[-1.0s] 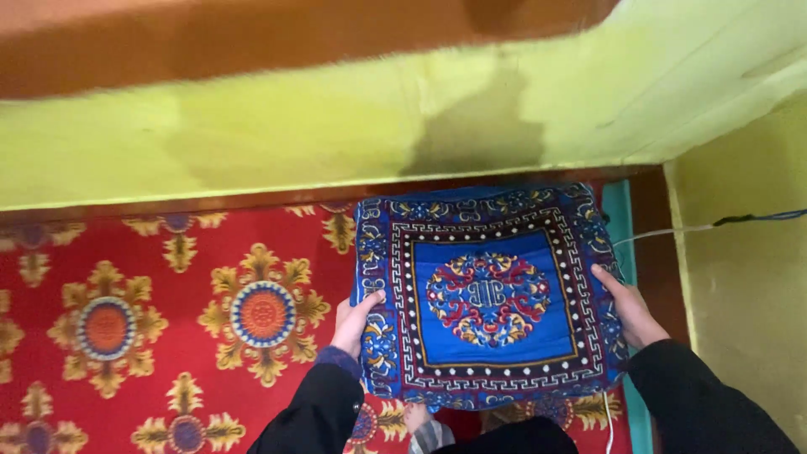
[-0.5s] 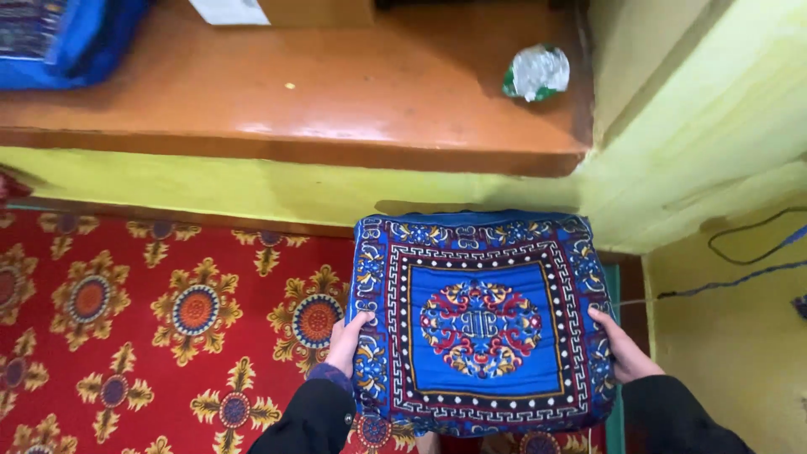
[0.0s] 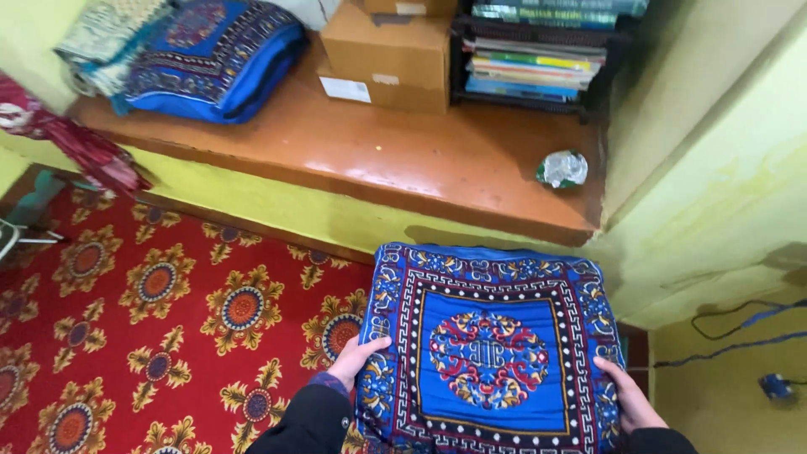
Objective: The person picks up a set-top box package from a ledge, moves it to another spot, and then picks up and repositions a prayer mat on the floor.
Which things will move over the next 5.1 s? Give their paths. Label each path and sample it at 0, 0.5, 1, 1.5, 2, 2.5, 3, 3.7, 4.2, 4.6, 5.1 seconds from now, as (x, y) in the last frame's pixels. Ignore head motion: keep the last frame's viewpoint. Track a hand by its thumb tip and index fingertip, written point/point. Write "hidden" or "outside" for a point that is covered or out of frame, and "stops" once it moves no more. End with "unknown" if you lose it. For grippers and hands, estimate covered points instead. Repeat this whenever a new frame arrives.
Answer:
blue patterned cushion: (487, 356) (474, 356) (454, 332) (435, 310) (366, 291) (249, 344) (104, 442) outside outside (47, 449) (59, 424)
left hand: (391, 339)/(389, 336) (352, 356)/(350, 351) (304, 356)/(309, 352) (255, 356)/(266, 352) (148, 375)/(179, 368) outside outside outside outside outside outside
right hand: (592, 360)/(577, 362) (600, 350)/(587, 345) (593, 308)/(576, 311) (587, 267)/(564, 276) (532, 222)/(516, 234) (416, 249)/(419, 270) (277, 334)/(321, 317) (198, 424)/(253, 360) (217, 355)/(248, 350) (214, 312)/(241, 307) (214, 281)/(235, 280)

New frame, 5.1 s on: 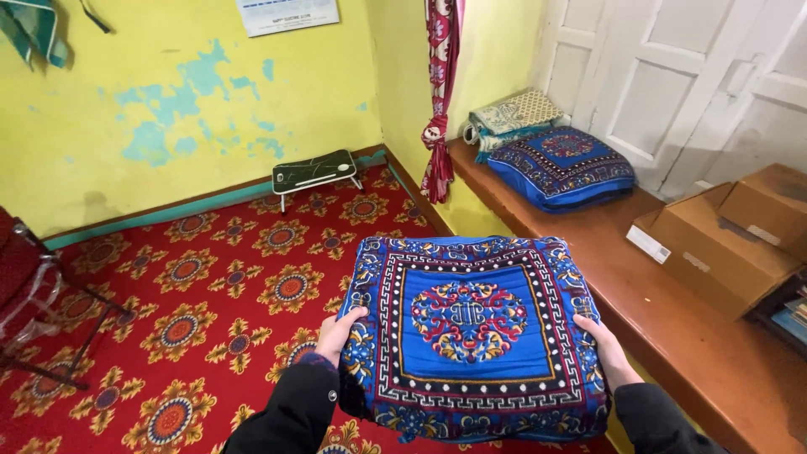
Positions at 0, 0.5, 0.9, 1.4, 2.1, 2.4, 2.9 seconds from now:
blue patterned cushion: (468, 318) (452, 307) (417, 283) (381, 263) (380, 250) (386, 234) (395, 218)
left hand: (367, 310)/(364, 316) (353, 301)/(351, 310) (326, 275)/(327, 283) (294, 251)/(298, 258) (300, 235)/(303, 243) (311, 219)/(308, 231) (322, 204)/(322, 215)
right hand: (573, 318)/(566, 322) (550, 303)/(541, 311) (511, 281)/(509, 288) (466, 265)/(468, 274) (458, 253)/(460, 261) (462, 237)/(464, 245) (467, 222)/(467, 234)

